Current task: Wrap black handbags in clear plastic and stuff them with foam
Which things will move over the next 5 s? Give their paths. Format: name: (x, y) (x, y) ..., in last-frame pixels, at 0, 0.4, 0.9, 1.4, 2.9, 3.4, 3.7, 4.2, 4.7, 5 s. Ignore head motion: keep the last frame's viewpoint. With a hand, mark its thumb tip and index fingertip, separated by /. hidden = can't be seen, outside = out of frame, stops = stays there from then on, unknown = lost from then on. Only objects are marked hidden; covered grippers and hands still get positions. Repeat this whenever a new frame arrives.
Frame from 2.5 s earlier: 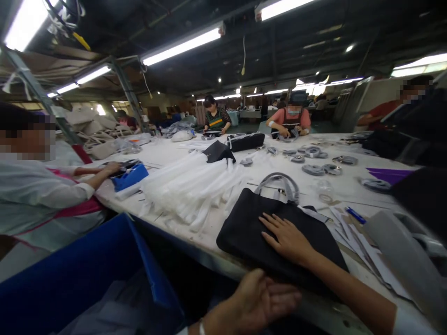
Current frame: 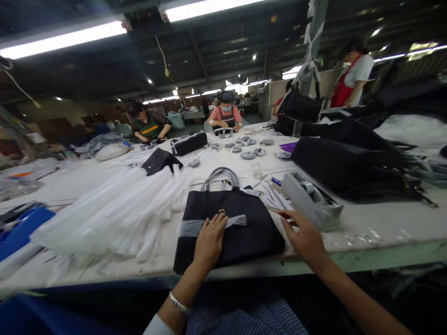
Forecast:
translucent plastic wrapping strip: (199, 226) (197, 227) (228, 224) (227, 225) (230, 223) (233, 223) (235, 223) (233, 224) (228, 226) (229, 225)
left hand: (222, 230)/(229, 217) (222, 230)/(229, 217) (221, 231)/(229, 218) (223, 231)/(229, 218) (219, 210)/(219, 204) (217, 226)/(216, 216) (211, 231)/(206, 216) (233, 223)/(239, 217) (228, 219)/(233, 214) (229, 221)/(234, 217)
right hand: (279, 219)/(273, 212) (276, 218)/(269, 210) (341, 178)/(339, 172) (294, 216)/(289, 221) unknown

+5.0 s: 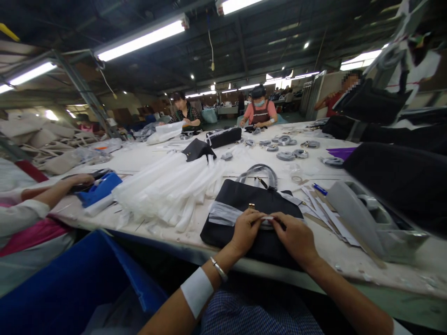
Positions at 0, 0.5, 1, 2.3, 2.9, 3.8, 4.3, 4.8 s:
translucent plastic wrapping strip: (263, 221) (251, 216) (254, 211) (250, 213) (259, 216) stops
left hand: (264, 218)/(270, 215) (226, 223)/(231, 217) (231, 229)/(230, 213) (218, 215)/(226, 209) (249, 234)/(257, 219) stops
right hand: (270, 220)/(270, 217) (281, 217)/(276, 211) (284, 210)/(277, 207) (283, 220)/(273, 223) (296, 229)/(280, 225) (432, 208)/(417, 210) outside/(442, 264) unknown

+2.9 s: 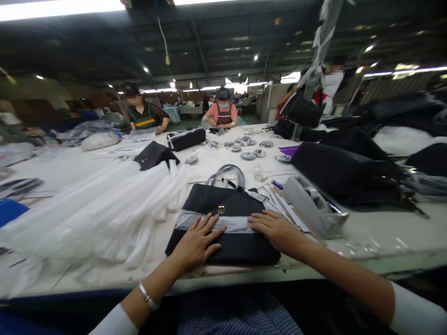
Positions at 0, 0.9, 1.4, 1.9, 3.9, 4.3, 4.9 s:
right hand: (263, 231)/(249, 230) (352, 195)/(343, 197) (369, 238)/(361, 236) unknown

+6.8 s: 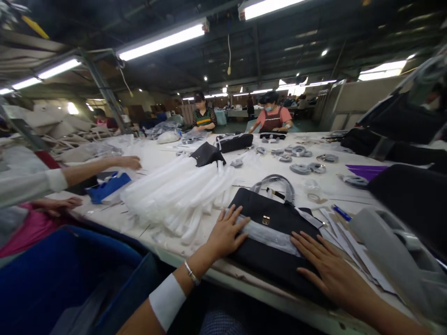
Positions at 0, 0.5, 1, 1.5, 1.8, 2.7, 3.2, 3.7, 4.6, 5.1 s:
black handbag with gold clasp: (271, 241) (282, 240) (285, 253) (285, 240) (283, 238) (282, 222) (282, 226) (282, 229) (280, 225) (283, 221)
translucent plastic wrapping strip: (268, 237) (273, 239) (270, 254) (290, 240) stops
left hand: (248, 237)/(252, 220) (249, 246)/(247, 224) (236, 253)/(237, 233) (263, 197)/(264, 199) (277, 206)/(273, 211) (286, 229)/(287, 227) (284, 222)/(284, 224) (278, 212)/(273, 213) (272, 199)/(268, 194) (279, 195)/(278, 195)
right hand: (300, 268)/(292, 239) (275, 226)/(269, 212) (268, 248)/(262, 225) (286, 202)/(281, 203) (298, 200)/(288, 200) (307, 205)/(299, 194) (286, 203)/(281, 207) (294, 209)/(286, 215) (275, 175)/(268, 175) (282, 173)/(273, 168)

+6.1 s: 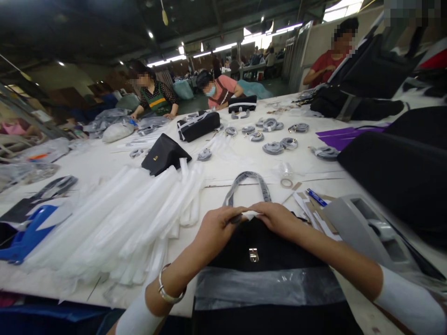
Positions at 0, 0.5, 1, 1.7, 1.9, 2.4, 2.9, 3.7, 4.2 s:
black handbag with gold clasp: (261, 279) (264, 280) (263, 280) (266, 289) (269, 291) (266, 288) (265, 270) (251, 227) (251, 229)
translucent plastic wrapping strip: (265, 288) (265, 288) (265, 288) (266, 302) (265, 304) (260, 284) (265, 287) stops
coiled strap wrapped in plastic: (273, 148) (273, 148) (273, 148) (273, 148) (273, 148) (273, 148) (273, 148) (270, 149) (273, 133)
left hand: (245, 219)/(251, 211) (252, 270)/(263, 262) (251, 272)/(263, 263) (263, 303)/(251, 286) (262, 297)/(251, 289) (247, 280)/(246, 279) (248, 267)/(258, 253) (247, 174)/(247, 168) (244, 153)/(243, 155)
right hand: (257, 216)/(247, 214) (274, 248)/(264, 247) (286, 290)/(273, 279) (284, 305)/(283, 298) (290, 310)/(289, 301) (284, 282)/(269, 261) (273, 218)/(263, 212) (266, 152)/(272, 151) (273, 130)/(273, 137)

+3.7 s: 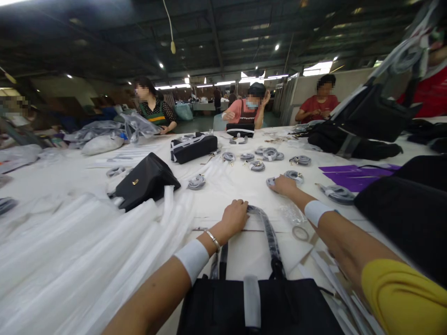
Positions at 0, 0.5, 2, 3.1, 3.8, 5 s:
black handbag with gold clasp: (257, 312) (261, 333) outside outside outside outside
coiled strap wrapped in plastic: (274, 183) (290, 174) (281, 286) (269, 277) (259, 281) (278, 293)
narrow brown paper strip: hidden hidden hidden outside outside (242, 282)
left hand: (248, 217)/(249, 208) (248, 192)/(247, 195) (256, 294)/(262, 260) (252, 299)/(251, 269) (245, 301)/(245, 272) (250, 306)/(254, 281)
right hand: (270, 186)/(276, 185) (294, 172)/(288, 177) outside/(256, 292) outside outside (265, 325)/(255, 300)

